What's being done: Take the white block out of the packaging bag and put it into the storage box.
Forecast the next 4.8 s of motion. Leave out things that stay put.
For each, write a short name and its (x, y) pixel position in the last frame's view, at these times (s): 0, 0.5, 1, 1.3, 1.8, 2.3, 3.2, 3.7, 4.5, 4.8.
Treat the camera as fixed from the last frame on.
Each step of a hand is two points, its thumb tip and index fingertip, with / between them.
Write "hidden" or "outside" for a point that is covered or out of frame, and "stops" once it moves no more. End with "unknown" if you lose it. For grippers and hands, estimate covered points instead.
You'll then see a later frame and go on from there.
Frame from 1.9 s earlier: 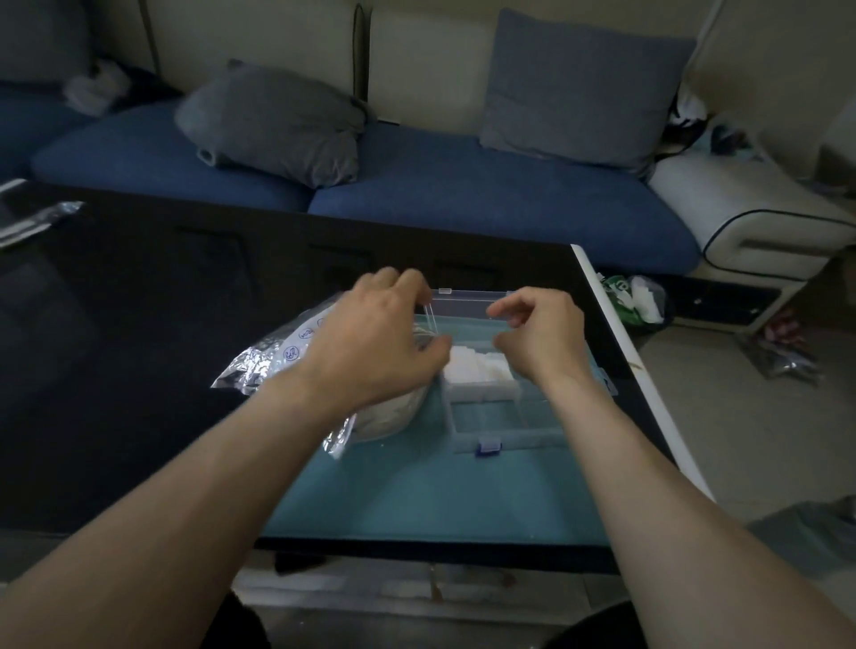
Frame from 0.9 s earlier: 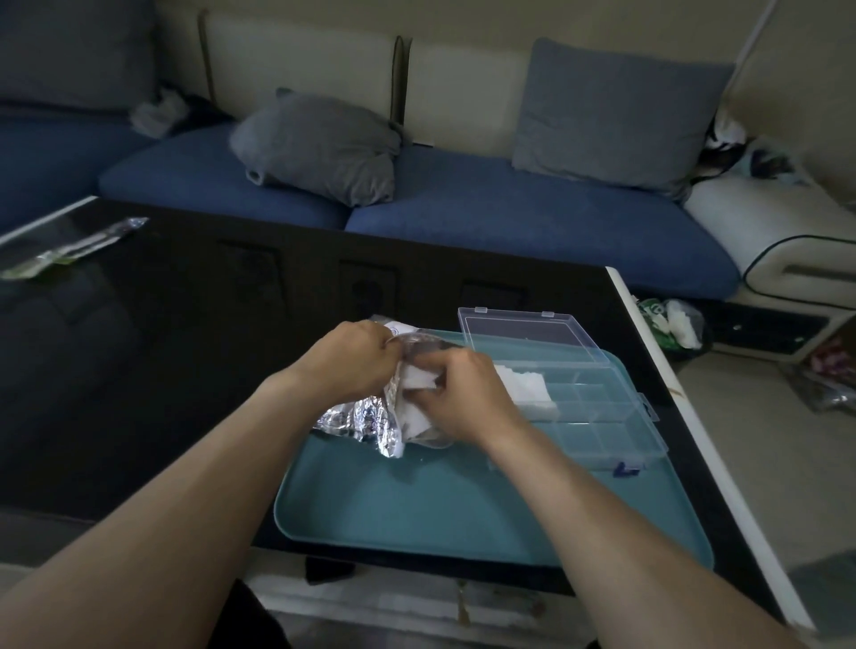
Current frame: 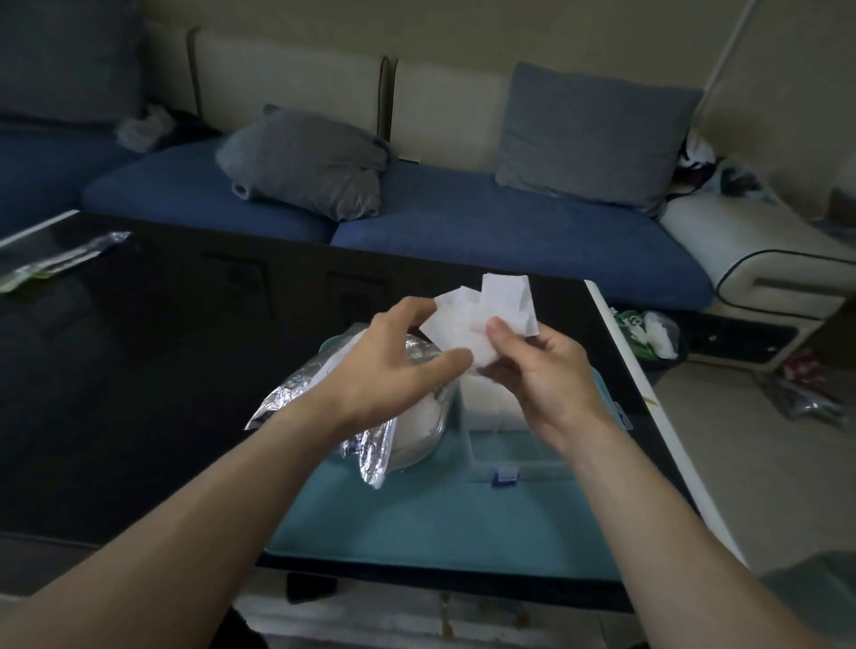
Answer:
stack of white square pads: (481, 316) (454, 335) (441, 349) (431, 346) (446, 336) (454, 336) (456, 374) (463, 384) (449, 387) (442, 389)
left hand: (477, 357)/(447, 315) (440, 352)/(441, 330) (454, 338)/(450, 331) (452, 344)/(443, 331) (440, 343)/(432, 326) (455, 345)/(458, 321) (447, 378)/(454, 353) (456, 404)/(478, 375) (445, 365)/(467, 372) (434, 371)/(461, 376)
right hand: (489, 325)/(482, 319) (491, 328)/(490, 316) (473, 340)/(464, 337) (457, 346)/(453, 336) (475, 330)/(478, 331) (465, 329)/(482, 335) (464, 394)/(466, 355) (458, 400)/(469, 355) (446, 405)/(445, 373) (449, 404)/(446, 370)

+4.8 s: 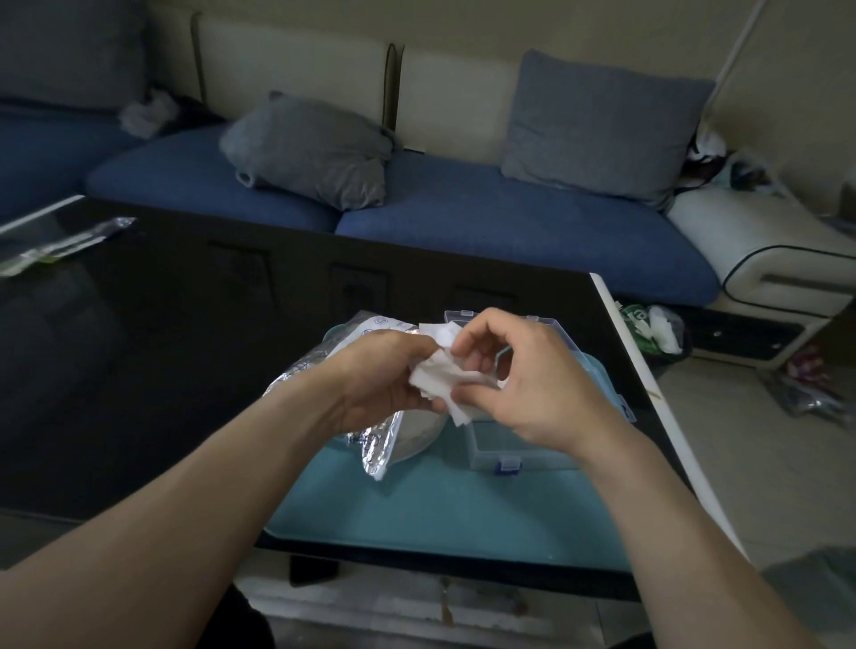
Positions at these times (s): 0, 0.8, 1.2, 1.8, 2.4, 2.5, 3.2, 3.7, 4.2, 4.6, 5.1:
stack of white square pads: (447, 377) (469, 330) (462, 331) (487, 347) (519, 380) (528, 389) (604, 389) (608, 387) (573, 402) (554, 372) (554, 366)
left hand: (439, 360)/(466, 365) (447, 331)/(457, 338) (474, 324)/(465, 330) (477, 340)/(496, 345) (508, 352)/(546, 363) (512, 353)/(551, 366) (571, 392)/(581, 378) (544, 371)/(554, 362) (542, 384)/(548, 405) (499, 367)/(512, 370) (470, 357)/(479, 353)
right hand: (454, 393)/(451, 358) (505, 323)/(505, 311) (492, 327)/(477, 329) (514, 316)/(497, 319) (522, 368)/(520, 365) (528, 378)/(532, 375) (621, 379)/(632, 360) (636, 377)/(626, 366) (563, 401)/(577, 377) (577, 346)/(574, 351) (570, 356)/(580, 349)

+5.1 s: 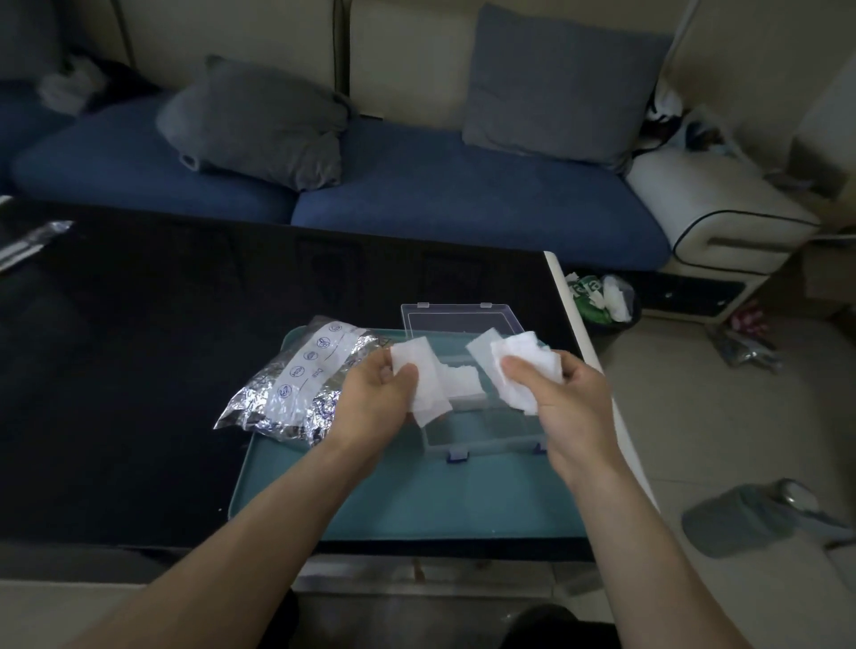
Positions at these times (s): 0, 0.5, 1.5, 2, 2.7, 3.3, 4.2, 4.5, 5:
stack of white square pads: (488, 372) (450, 373) (446, 370) (436, 367) (467, 369) (451, 392) (439, 424) (438, 429) (430, 430)
left hand: (414, 367)/(422, 362) (422, 348)/(428, 368) (394, 355)/(410, 354) (403, 360)/(421, 361) (428, 348)/(428, 346) (440, 346)/(473, 379) (468, 401)/(481, 406) (480, 414)/(487, 416) (473, 407)/(477, 409)
right hand: (501, 364)/(511, 355) (441, 365)/(448, 367) (445, 384)/(460, 374) (435, 385)/(448, 377) (461, 347)/(468, 346) (452, 351)/(468, 358) (420, 455)/(424, 386) (422, 455)/(414, 365) (406, 469)/(419, 364)

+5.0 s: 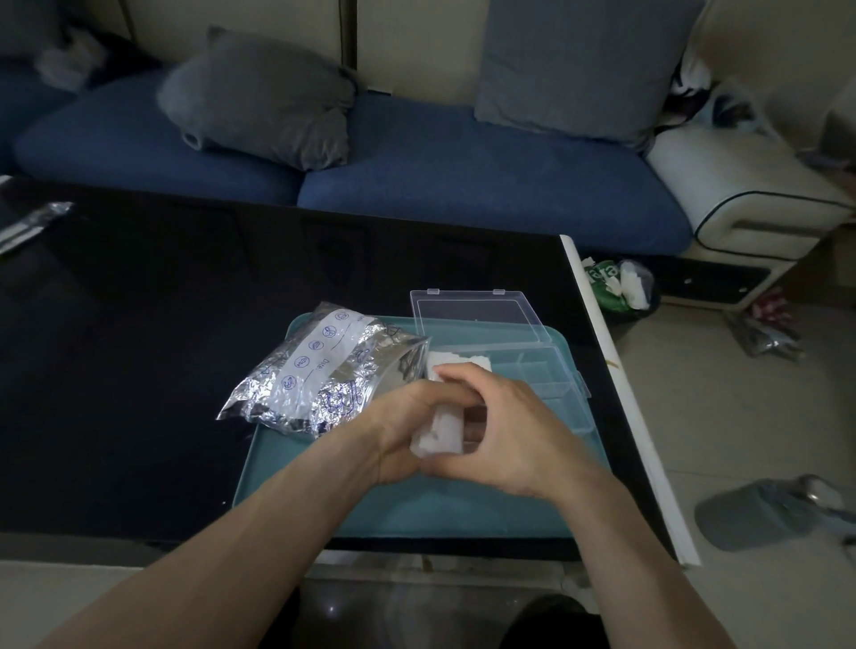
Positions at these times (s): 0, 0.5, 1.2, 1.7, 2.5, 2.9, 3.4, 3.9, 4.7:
stack of white square pads: (441, 428) (428, 425) (444, 389) (462, 370) (448, 398) (427, 386) (452, 402) (467, 367) (463, 385)
left hand: (487, 404)/(492, 407) (466, 395)/(462, 394) (438, 339)/(457, 342) (459, 346)/(452, 350) (470, 341)/(473, 348) (426, 297)/(438, 338) (457, 317)/(469, 366) (466, 366)/(469, 375) (468, 365)/(484, 369)
right hand: (415, 471)/(429, 357) (482, 415)/(474, 367) (463, 422)/(462, 408) (462, 387)/(454, 385) (444, 389)/(422, 400) (437, 381)/(413, 396) (439, 367)/(409, 393) (485, 352)/(465, 378) (471, 386)/(484, 364)

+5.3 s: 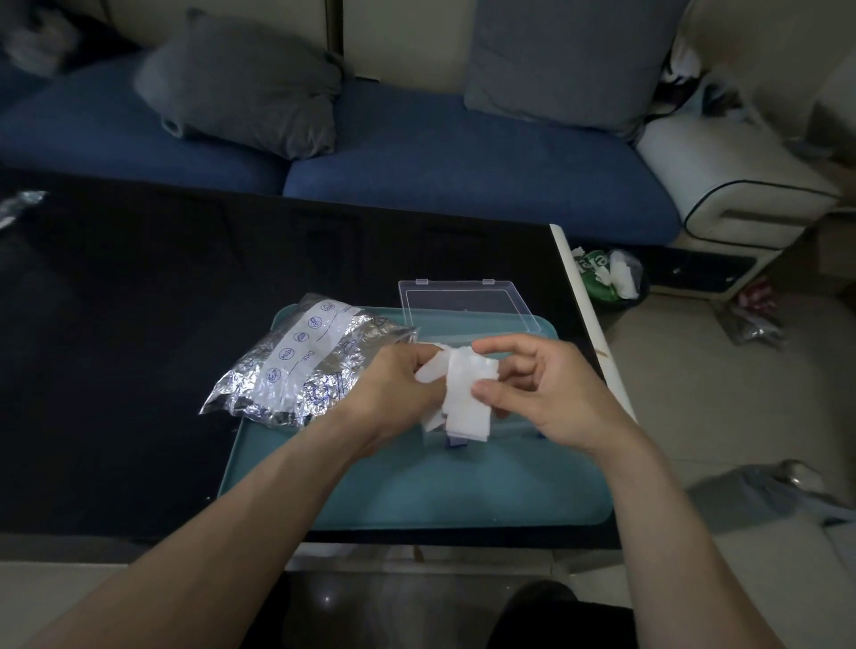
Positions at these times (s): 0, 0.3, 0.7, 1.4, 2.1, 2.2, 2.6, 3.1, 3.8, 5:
silver foil packaging bag: (308, 364) (308, 364) (308, 364) (308, 364) (308, 364) (308, 364) (308, 364) (308, 364) (308, 364) (283, 356)
stack of white square pads: (460, 391) (463, 381) (463, 379) (460, 359) (471, 352) (463, 357) (436, 393) (433, 400) (448, 355) (461, 355)
left hand: (461, 382)/(462, 379) (447, 345)/(471, 359) (441, 344)/(464, 363) (444, 348)/(457, 355) (442, 339)/(459, 351) (429, 327)/(463, 344) (454, 350)/(475, 358) (479, 395)/(480, 391) (466, 421)/(476, 407) (335, 378)/(348, 322)
right hand: (473, 392)/(471, 352) (472, 373)/(476, 361) (479, 364)/(483, 356) (476, 350)/(479, 339) (498, 327)/(496, 320) (483, 335)/(487, 331) (459, 341)/(446, 335) (409, 447)/(420, 352) (460, 354)/(456, 356) (461, 363)/(461, 340)

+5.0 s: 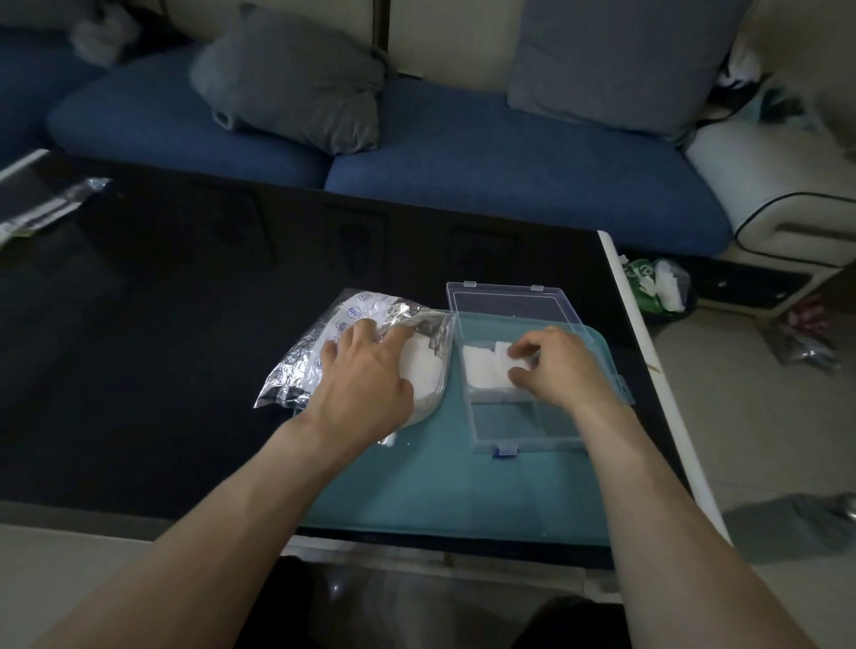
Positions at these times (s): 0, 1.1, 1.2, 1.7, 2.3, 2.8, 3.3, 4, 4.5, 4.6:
stack of white square pads: (420, 367) (418, 356) (420, 356) (442, 350) (478, 338) (461, 347) (471, 346) (468, 338) (489, 334) (494, 338)
left hand: (390, 379)/(404, 322) (392, 380)/(407, 301) (393, 382)/(407, 306) (397, 378)/(399, 308) (492, 324)/(486, 330) (453, 325)/(461, 335) (463, 324)/(467, 332) (451, 318)/(460, 327) (449, 315)/(459, 325) (463, 319)/(464, 328)
right hand: (511, 370)/(511, 346) (403, 386)/(418, 319) (413, 371)/(414, 319) (435, 346)/(437, 345) (486, 343)/(498, 334) (474, 379)/(499, 354) (507, 360)/(517, 354) (487, 359)/(506, 351) (543, 341)/(554, 345) (543, 341)/(549, 341)

